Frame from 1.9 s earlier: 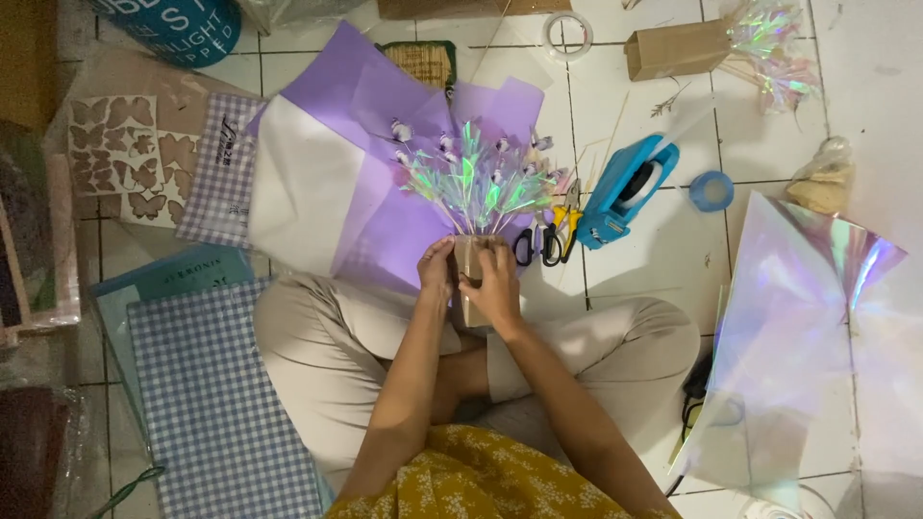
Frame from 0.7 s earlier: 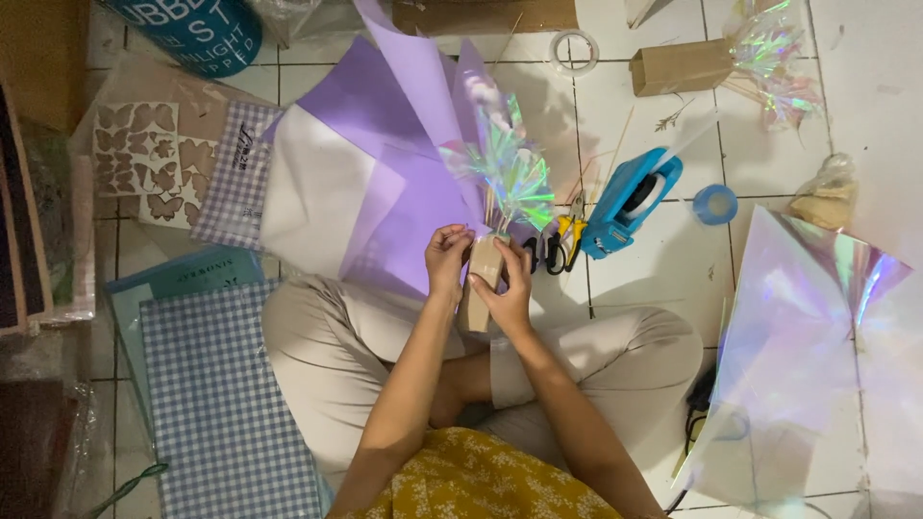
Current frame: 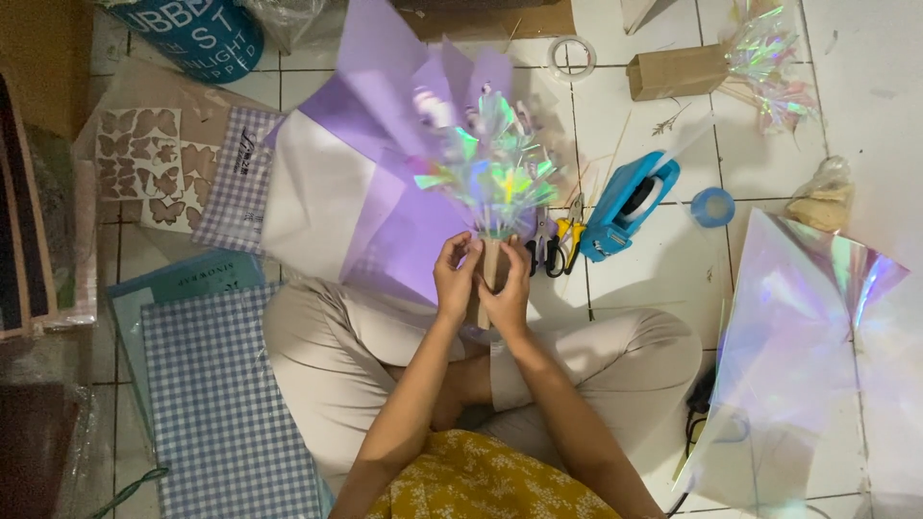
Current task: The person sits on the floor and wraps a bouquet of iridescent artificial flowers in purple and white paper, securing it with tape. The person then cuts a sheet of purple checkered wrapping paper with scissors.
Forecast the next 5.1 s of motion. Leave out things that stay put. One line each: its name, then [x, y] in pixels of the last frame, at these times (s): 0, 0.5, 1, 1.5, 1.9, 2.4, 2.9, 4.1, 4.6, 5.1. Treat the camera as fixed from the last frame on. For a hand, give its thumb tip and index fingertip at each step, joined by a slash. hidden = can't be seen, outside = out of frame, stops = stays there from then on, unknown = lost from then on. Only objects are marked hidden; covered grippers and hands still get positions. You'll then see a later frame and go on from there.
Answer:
iridescent flower bouquet with cardboard base and purple wrap: [487, 199] [470, 213] [472, 213] [471, 215] [474, 218] [470, 216] [482, 208] [503, 206] [489, 212] [478, 217]
left hand: [478, 245]/[468, 232] [465, 249]/[454, 249] [462, 251]/[449, 249] [460, 253]/[455, 253] [461, 258]/[456, 258] [461, 256]/[453, 258] [382, 225]/[399, 227] [411, 232]/[414, 234] [492, 255]/[465, 249] [486, 257]/[470, 254]
right hand: [476, 271]/[504, 239] [459, 282]/[464, 255] [494, 255]/[504, 246] [491, 252]/[489, 253] [494, 254]/[501, 250] [471, 262]/[489, 255] [496, 260]/[513, 242] [503, 252]/[517, 244] [489, 258]/[502, 250] [502, 259]/[503, 248]

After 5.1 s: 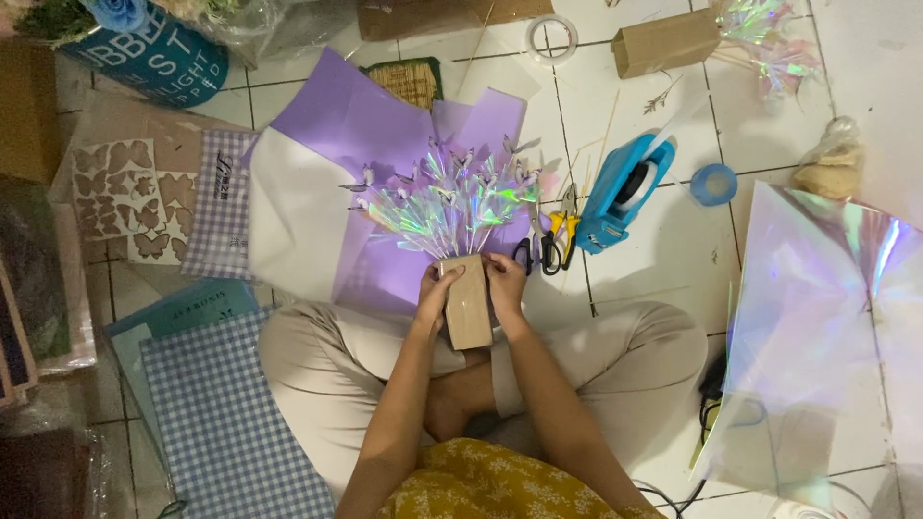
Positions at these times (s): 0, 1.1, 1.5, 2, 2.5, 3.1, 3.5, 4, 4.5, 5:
iridescent flower bouquet with cardboard base and purple wrap: [454, 225] [450, 223] [450, 222] [449, 220] [449, 216] [446, 214] [437, 212] [430, 213] stops
left hand: [464, 267]/[449, 263] [461, 268]/[447, 265] [462, 265]/[453, 262] [459, 261]/[450, 260] [462, 262]/[447, 260] [481, 259]/[441, 258] [464, 253]/[426, 261] [454, 253]/[423, 259] stops
right hand: [483, 264]/[484, 253] [482, 257]/[480, 251] [483, 256]/[480, 254] [479, 256]/[476, 254] [458, 265]/[472, 258] [466, 269]/[476, 248] [461, 277]/[463, 253] [461, 278]/[456, 259] [455, 285]/[445, 265] [455, 287]/[452, 275]

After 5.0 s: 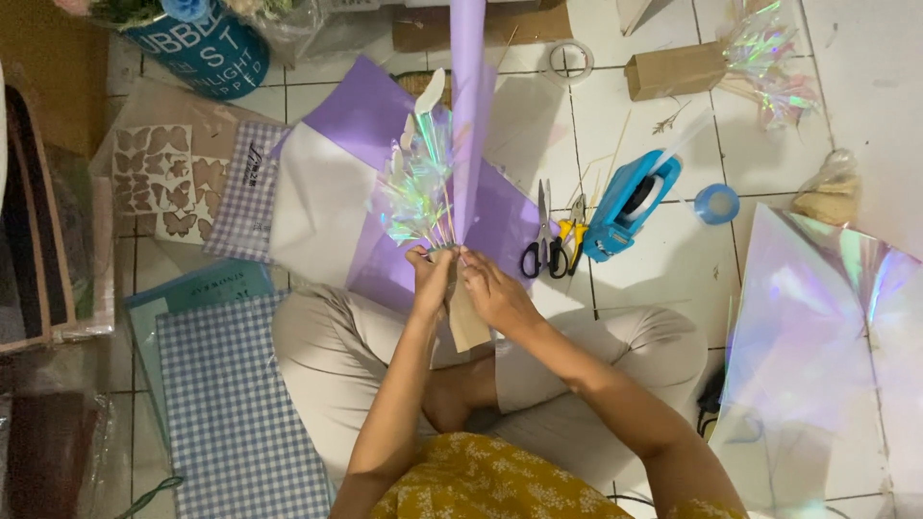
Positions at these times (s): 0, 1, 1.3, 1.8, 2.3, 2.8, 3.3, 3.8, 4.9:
iridescent flower bouquet with cardboard base and purple wrap: [440, 206] [451, 206] [464, 207] [479, 207] [479, 208] [476, 206] [472, 208] [483, 206] [474, 204]
left hand: [460, 250]/[431, 251] [472, 248]/[432, 242] [479, 251]/[435, 240] [489, 251]/[445, 234] [490, 253]/[448, 236] [492, 255]/[448, 237] [487, 252]/[442, 235] [492, 257]/[449, 236] [486, 254]/[438, 236]
right hand: [464, 281]/[462, 270] [500, 270]/[498, 260] [502, 272]/[506, 261] [514, 269]/[513, 254] [629, 224]/[655, 221] [606, 248]/[601, 258] [612, 255]/[617, 256] [483, 257]/[484, 256] [489, 251]/[489, 246]

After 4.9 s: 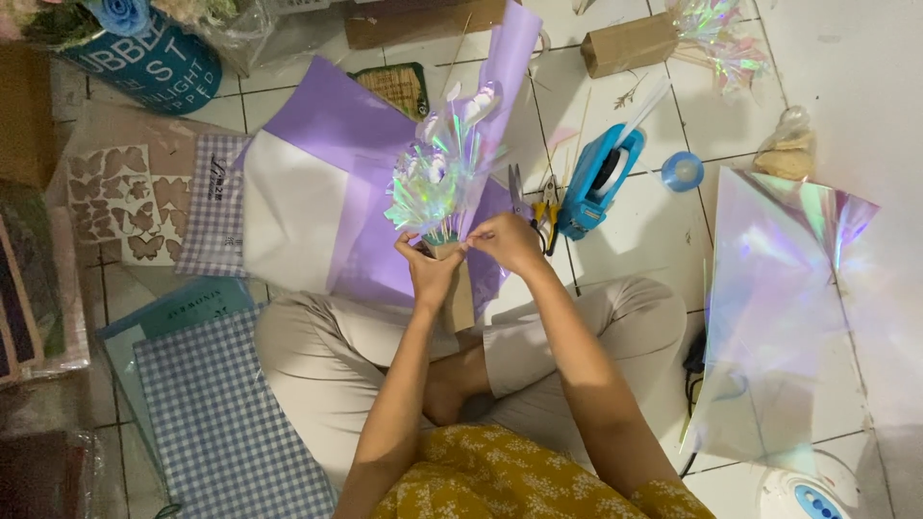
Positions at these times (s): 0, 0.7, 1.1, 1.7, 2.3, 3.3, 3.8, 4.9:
iridescent flower bouquet with cardboard base and purple wrap: [447, 199] [435, 197] [433, 195] [425, 194] [432, 190] [435, 189] stops
left hand: [465, 248]/[414, 235] [458, 240]/[407, 229] [461, 238]/[413, 233] [456, 232]/[406, 229] [459, 232]/[405, 226] [463, 235]/[406, 226] [467, 235]/[409, 224] [456, 236]/[406, 221]
right hand: [467, 245]/[467, 239] [483, 233]/[477, 224] [452, 257]/[457, 237] [448, 272]/[449, 265] [450, 241]/[454, 232] [458, 237]/[461, 229] [463, 229]/[466, 228] [444, 233]/[458, 227]

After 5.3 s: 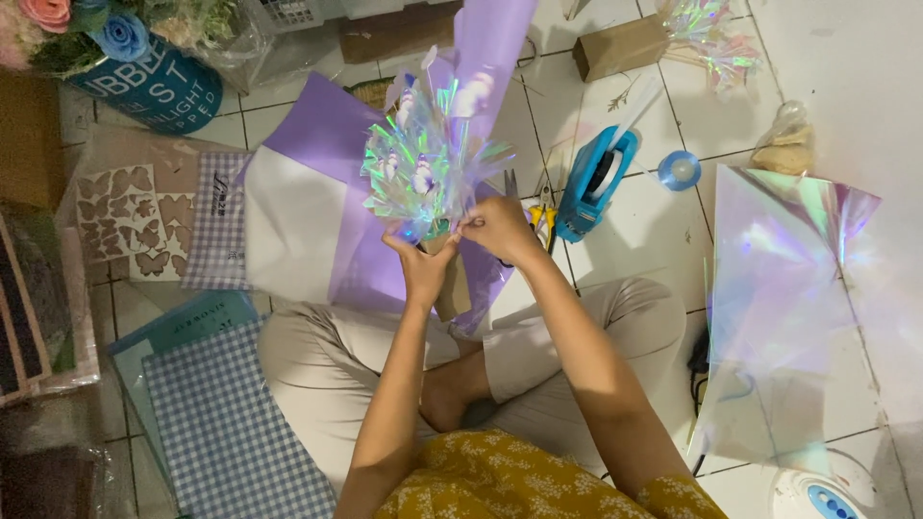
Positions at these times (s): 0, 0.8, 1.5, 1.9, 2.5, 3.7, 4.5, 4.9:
iridescent flower bouquet with cardboard base and purple wrap: [436, 190] [419, 183] [406, 188] [402, 190] [407, 192] [446, 213] [423, 206] [423, 224]
left hand: [459, 241]/[405, 227] [445, 239]/[405, 233] [429, 237]/[391, 228] [424, 237]/[398, 227] [424, 244]/[409, 240] [448, 263]/[424, 251] [389, 247]/[378, 216] [399, 273]/[364, 208]
right hand: [458, 232]/[466, 230] [451, 229]/[451, 223] [444, 227]/[446, 222] [441, 223]/[448, 219] [450, 231]/[449, 230] [460, 245]/[467, 243] [569, 196]/[564, 195] [533, 213]/[552, 210]

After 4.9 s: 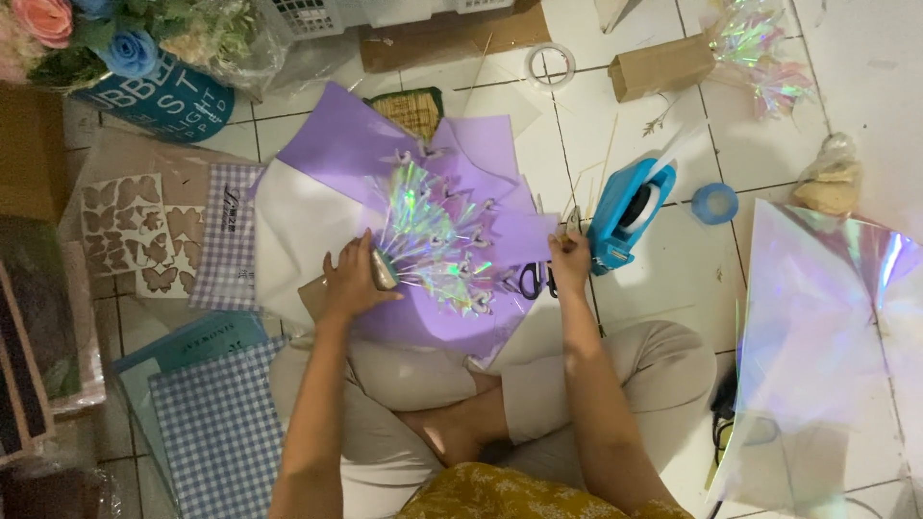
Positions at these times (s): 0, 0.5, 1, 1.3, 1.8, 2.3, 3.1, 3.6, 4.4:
iridescent flower bouquet with cardboard base and purple wrap: [430, 245] [428, 230] [429, 230] [430, 234] [409, 203] [462, 224] [455, 230] stops
left hand: [404, 300]/[369, 229] [395, 277]/[364, 233] [402, 279]/[368, 234] [401, 287]/[367, 239] [415, 259]/[366, 236] [466, 273]/[441, 261] [452, 271]/[441, 269] [448, 271]/[436, 269] [460, 269]/[441, 270]
right hand: [546, 236]/[566, 232] [548, 252]/[552, 254] [558, 258]/[564, 253] [551, 255]/[558, 254] [536, 261]/[534, 259] [475, 267]/[489, 257] [467, 271]/[480, 260] [465, 271]/[482, 257] [607, 245]/[632, 242]

